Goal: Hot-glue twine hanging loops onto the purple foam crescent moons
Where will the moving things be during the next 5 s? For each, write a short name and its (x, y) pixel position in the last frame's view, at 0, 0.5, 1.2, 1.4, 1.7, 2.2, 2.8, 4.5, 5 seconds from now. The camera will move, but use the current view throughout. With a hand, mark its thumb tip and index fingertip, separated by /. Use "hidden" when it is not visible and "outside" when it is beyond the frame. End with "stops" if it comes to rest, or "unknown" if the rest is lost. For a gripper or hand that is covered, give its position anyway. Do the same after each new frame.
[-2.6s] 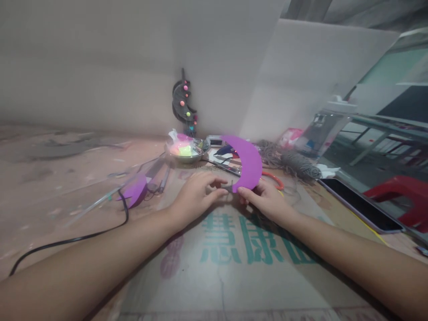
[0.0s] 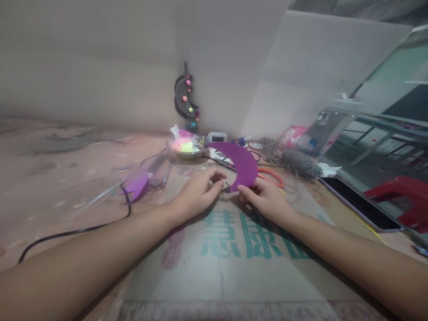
purple foam crescent moon: (245, 163) (246, 164) (244, 168) (247, 163) (249, 164) (249, 183) (234, 219) (233, 214) (230, 209)
left hand: (222, 182)/(226, 181) (228, 186)/(226, 188) (228, 188)/(226, 190) (228, 186)/(228, 187) (227, 187)/(225, 190) (224, 179)/(221, 191) (223, 180)/(220, 191) (220, 176)/(216, 184) (215, 172)/(211, 182)
right hand: (238, 186)/(242, 197) (240, 185)/(242, 188) (238, 189)/(240, 191) (240, 186)/(242, 193) (240, 187)/(242, 193) (242, 188)/(240, 187) (247, 182)/(239, 169) (251, 191)/(244, 172) (321, 160)/(323, 165)

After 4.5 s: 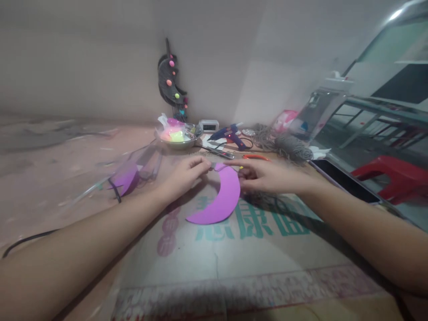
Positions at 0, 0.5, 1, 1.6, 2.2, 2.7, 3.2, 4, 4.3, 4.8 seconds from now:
blue hot glue gun: (227, 134) (227, 134) (227, 134) (227, 134) (227, 134) (227, 134) (227, 134) (227, 134) (227, 134) (236, 131)
gray twine bundle: (292, 147) (292, 147) (288, 144) (285, 142) (279, 143) (284, 144) (288, 142) (278, 141) stops
right hand: (244, 177)/(236, 159) (312, 142)/(314, 148) unknown

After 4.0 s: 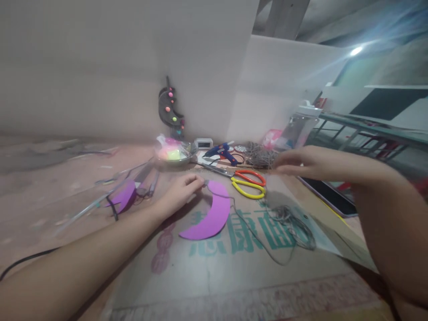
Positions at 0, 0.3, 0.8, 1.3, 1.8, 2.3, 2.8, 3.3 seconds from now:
blue hot glue gun: (221, 151) (221, 151) (227, 148) (245, 168) (243, 185) stops
right hand: (277, 171)/(275, 171) (239, 160)/(238, 150) (226, 158)/(226, 153) (238, 177)/(239, 180) (234, 192)/(237, 194) (234, 192)/(237, 189) stops

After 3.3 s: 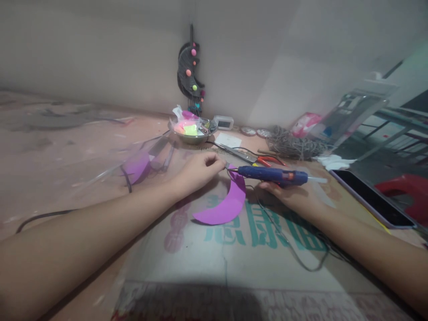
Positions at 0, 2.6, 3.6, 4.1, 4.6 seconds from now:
blue hot glue gun: (272, 176) (273, 169) (245, 130) (247, 132) (248, 131)
right hand: (256, 181)/(259, 176) (263, 172)/(265, 172) (244, 138)/(247, 139) (250, 143)/(253, 140) (242, 182)/(252, 175)

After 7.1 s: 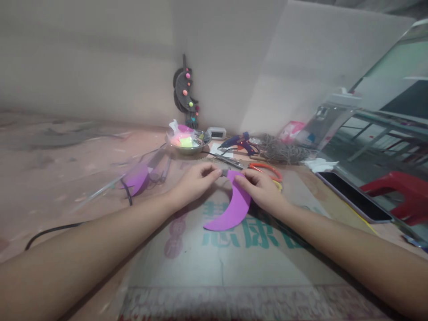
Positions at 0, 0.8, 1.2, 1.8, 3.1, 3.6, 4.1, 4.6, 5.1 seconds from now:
purple foam crescent moon: (238, 206) (245, 214) (246, 216) (247, 222) (243, 214) stops
left hand: (223, 171)/(218, 181) (227, 179)/(224, 183) (224, 173)/(230, 171) (225, 177)/(216, 187) (225, 180)/(224, 184) (214, 162)/(218, 168) (217, 169)/(215, 165) (216, 169)/(216, 165) (215, 161)/(214, 174)
right hand: (236, 176)/(241, 185) (234, 179)/(243, 190) (233, 181)/(243, 192) (232, 186)/(227, 190) (233, 181)/(229, 183) stops

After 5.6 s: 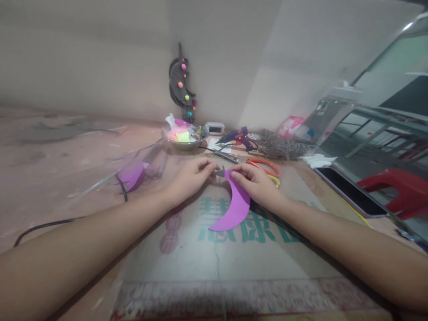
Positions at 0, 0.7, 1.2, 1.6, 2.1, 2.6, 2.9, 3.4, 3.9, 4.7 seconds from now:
purple foam crescent moon: (239, 206) (239, 206) (239, 207) (239, 206) (239, 205) (243, 217) (243, 218) (242, 207) (242, 211) (243, 211)
left hand: (217, 165)/(219, 170) (215, 167)/(215, 166) (211, 170)/(214, 167) (212, 163)/(214, 163) (221, 169)/(218, 180) (226, 177)/(220, 186) (225, 178)/(221, 188) (223, 172)/(218, 183) stops
right hand: (231, 174)/(227, 175) (231, 174)/(227, 176) (231, 174)/(227, 176) (231, 173)/(227, 175) (233, 170)/(229, 175) (227, 177)/(227, 180) (227, 178)/(229, 183) (241, 159)/(239, 166) (229, 175)/(230, 182) (232, 168)/(233, 183)

